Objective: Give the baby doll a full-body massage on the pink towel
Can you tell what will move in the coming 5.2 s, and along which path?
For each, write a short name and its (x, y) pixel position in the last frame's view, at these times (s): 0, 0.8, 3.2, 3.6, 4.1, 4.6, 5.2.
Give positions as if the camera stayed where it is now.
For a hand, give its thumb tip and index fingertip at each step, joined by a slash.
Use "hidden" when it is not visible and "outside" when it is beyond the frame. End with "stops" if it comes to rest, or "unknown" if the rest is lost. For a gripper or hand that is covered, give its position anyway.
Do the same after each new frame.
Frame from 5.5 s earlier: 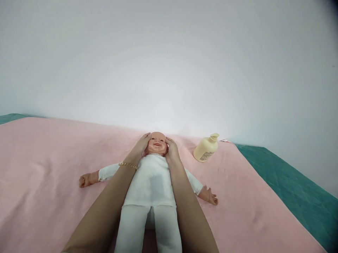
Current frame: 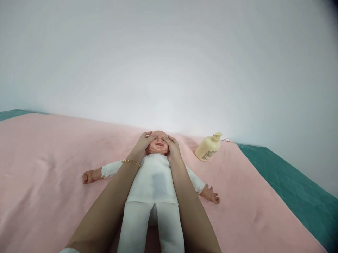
left hand: (158, 133)/(154, 133) (152, 133)/(156, 134) (156, 145)/(147, 137) (158, 148)/(151, 137) (158, 148)/(149, 136) (155, 146)/(150, 135) (156, 146)/(152, 135)
right hand: (163, 136)/(166, 136) (166, 137)/(168, 136) (160, 151)/(169, 140) (160, 151)/(170, 140) (161, 149)/(170, 140) (165, 148)/(170, 140) (162, 150)/(170, 140)

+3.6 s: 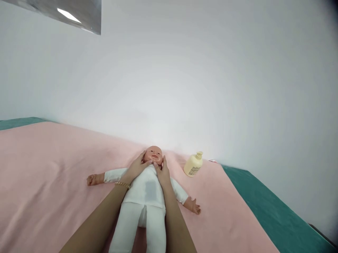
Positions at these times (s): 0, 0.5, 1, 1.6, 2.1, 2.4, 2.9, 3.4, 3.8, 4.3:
right hand: (154, 163)/(163, 155) (154, 161)/(162, 155) (158, 160)/(163, 155) (155, 162)/(162, 154) (154, 162)/(162, 155) (157, 161)/(162, 155) (160, 159)/(162, 155) (154, 161)/(161, 155) (154, 161)/(161, 155) (158, 160)/(162, 155)

